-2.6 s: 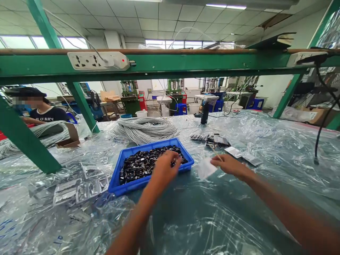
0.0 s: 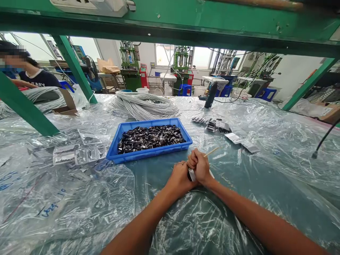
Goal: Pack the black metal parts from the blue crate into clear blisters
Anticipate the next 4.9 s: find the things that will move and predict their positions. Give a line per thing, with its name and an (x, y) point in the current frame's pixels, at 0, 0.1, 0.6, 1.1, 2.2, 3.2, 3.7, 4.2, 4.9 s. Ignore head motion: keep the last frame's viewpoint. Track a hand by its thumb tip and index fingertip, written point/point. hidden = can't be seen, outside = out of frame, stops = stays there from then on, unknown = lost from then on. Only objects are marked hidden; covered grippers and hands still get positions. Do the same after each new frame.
thin wooden stick: (204, 156) (206, 156) (203, 156) (211, 154) (213, 162) stops
clear blister pack with white label: (198, 176) (195, 174) (197, 176) (196, 169) (145, 139) (142, 142) (137, 137) (137, 139) (140, 142)
left hand: (198, 181)/(193, 171) (198, 181)/(193, 170) (198, 180)/(194, 172) (195, 180)/(191, 163) (140, 137)/(138, 133) (142, 140)/(141, 140) (137, 135)/(137, 135) (145, 139)/(140, 136) (143, 144)/(142, 138)
right hand: (195, 147)/(198, 162) (195, 147)/(199, 162) (190, 147)/(196, 162) (204, 145)/(211, 153) (150, 139)/(146, 139) (146, 142)/(145, 141) (145, 143)/(140, 134) (149, 145)/(140, 135) (147, 143)/(145, 139)

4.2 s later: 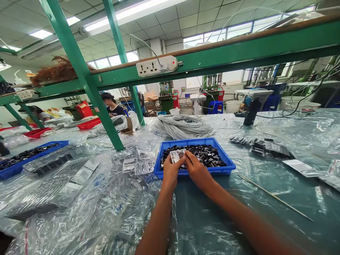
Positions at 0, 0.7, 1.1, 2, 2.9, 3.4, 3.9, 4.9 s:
thin wooden stick: (273, 196) (273, 196) (273, 196) (251, 179) (273, 168) (272, 179) (262, 180) (261, 182)
clear blister pack with white label: (178, 156) (181, 159) (150, 153) (132, 175) stops
clear blister pack with white label: (301, 168) (301, 168) (301, 168) (301, 168) (248, 190) (246, 201) (245, 202) (242, 202)
left hand: (186, 157)/(181, 154) (185, 162)/(183, 156) (154, 151)/(148, 147) (198, 167)/(197, 159) (245, 214)/(244, 190) (244, 209)/(234, 189) (245, 211)/(234, 194) (242, 213)/(232, 196)
right hand: (189, 163)/(180, 153) (187, 161)/(185, 156) (187, 162)/(181, 158) (258, 186)/(251, 182) (254, 164)/(250, 169) (255, 161)/(250, 176) (245, 168)/(247, 185) (244, 167)/(247, 185)

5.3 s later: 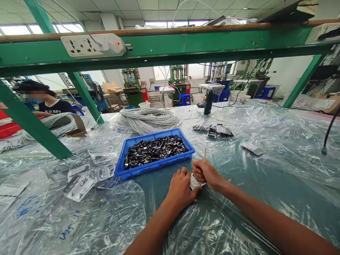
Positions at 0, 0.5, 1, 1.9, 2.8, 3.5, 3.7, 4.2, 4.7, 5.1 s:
thin wooden stick: (205, 161) (207, 163) (202, 169) (210, 163) stops
clear blister pack with white label: (197, 182) (197, 182) (194, 183) (163, 153) (144, 152) (146, 153) (147, 154) (144, 152) (140, 155) (142, 155)
left hand: (200, 188)/(192, 178) (201, 190)/(197, 178) (200, 189)/(198, 184) (160, 153)/(162, 150) (141, 149)/(144, 148) (149, 153)/(150, 150) (150, 153)/(151, 150) (142, 151)/(142, 149) (147, 154)/(145, 150) (148, 154)/(145, 151)
right hand: (191, 159)/(200, 170) (200, 152)/(202, 166) (189, 162)/(197, 176) (162, 158)/(159, 150) (155, 155)/(143, 147) (151, 157)/(147, 150) (151, 159)/(147, 151) (158, 149)/(152, 141) (148, 162)/(143, 148) (150, 157)/(145, 153)

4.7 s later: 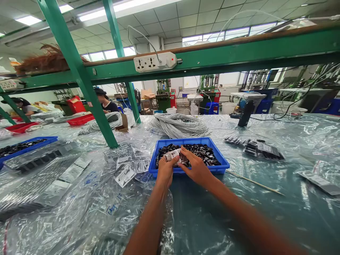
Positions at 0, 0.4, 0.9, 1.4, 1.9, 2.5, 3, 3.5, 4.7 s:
thin wooden stick: (254, 183) (254, 183) (254, 183) (267, 161) (278, 169) (277, 158) (266, 175) hidden (261, 184)
clear blister pack with white label: (174, 156) (175, 156) (118, 153) (123, 163) stops
clear blister pack with white label: (321, 183) (321, 183) (321, 183) (321, 183) (280, 182) (247, 204) (251, 207) (248, 207) (244, 206)
left hand: (181, 156)/(178, 152) (181, 157)/(177, 153) (138, 151)/(125, 146) (166, 149)/(163, 143) (196, 166)/(198, 163) (252, 230)/(242, 208) (243, 219)/(240, 196) (238, 216)/(234, 199) (244, 218)/(237, 191)
right hand: (180, 164)/(177, 150) (183, 159)/(178, 154) (207, 147)/(203, 139) (266, 171)/(262, 169) (272, 180)/(267, 175) (257, 158)/(256, 173) (244, 164)/(248, 186) unknown

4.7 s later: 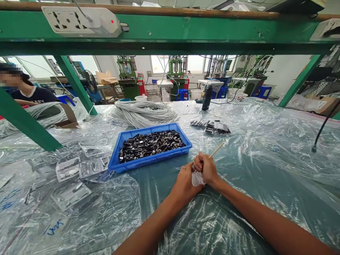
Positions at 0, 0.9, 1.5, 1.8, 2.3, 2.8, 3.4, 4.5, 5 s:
thin wooden stick: (209, 157) (201, 169) (206, 157) (205, 158) (215, 156) (214, 166) (212, 180) stops
clear blister pack with white label: (198, 178) (198, 180) (198, 180) (197, 180) (194, 168) (158, 145) (135, 145) (135, 149) (136, 148)
left hand: (202, 187)/(197, 167) (204, 189)/(198, 172) (202, 188)/(197, 176) (201, 185)/(196, 179) (194, 180)/(189, 164) (162, 149)/(159, 141) (133, 145)/(132, 142) (140, 147)/(137, 145) (141, 148)/(137, 147)
right hand: (196, 152)/(201, 168) (195, 158)/(205, 171) (194, 151)/(198, 168) (193, 154)/(198, 169) (206, 150)/(212, 157) (163, 154)/(159, 143) (150, 142)/(146, 137) (139, 153)/(137, 144) (148, 151)/(141, 149)

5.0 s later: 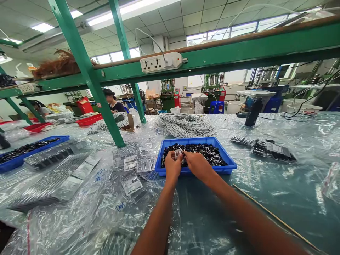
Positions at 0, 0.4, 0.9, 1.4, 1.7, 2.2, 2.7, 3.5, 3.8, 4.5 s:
thin wooden stick: (274, 217) (274, 217) (274, 217) (274, 217) (274, 217) (274, 217) (274, 212) (240, 172) (236, 167) (252, 170)
clear blister pack with white label: (179, 154) (177, 154) (174, 155) (176, 154) (135, 152) (127, 163) stops
clear blister pack with white label: hidden hidden hidden hidden hidden (272, 148) (224, 200) (229, 197) (226, 197) (225, 194)
left hand: (182, 155)/(178, 153) (175, 150)/(174, 150) (180, 153)/(177, 150) (179, 155)/(178, 151) (150, 150)/(138, 143) (168, 148)/(166, 142) (232, 213)/(221, 189) (231, 208)/(221, 195) (231, 207)/(221, 194) (227, 211)/(220, 190)
right hand: (188, 159)/(181, 156) (188, 156)/(182, 148) (182, 161)/(177, 149) (183, 157)/(180, 154) (194, 149)/(191, 141) (267, 156)/(260, 151) (246, 198)/(245, 192) (230, 156)/(239, 174) (224, 162)/(233, 179) (235, 158)/(246, 175)

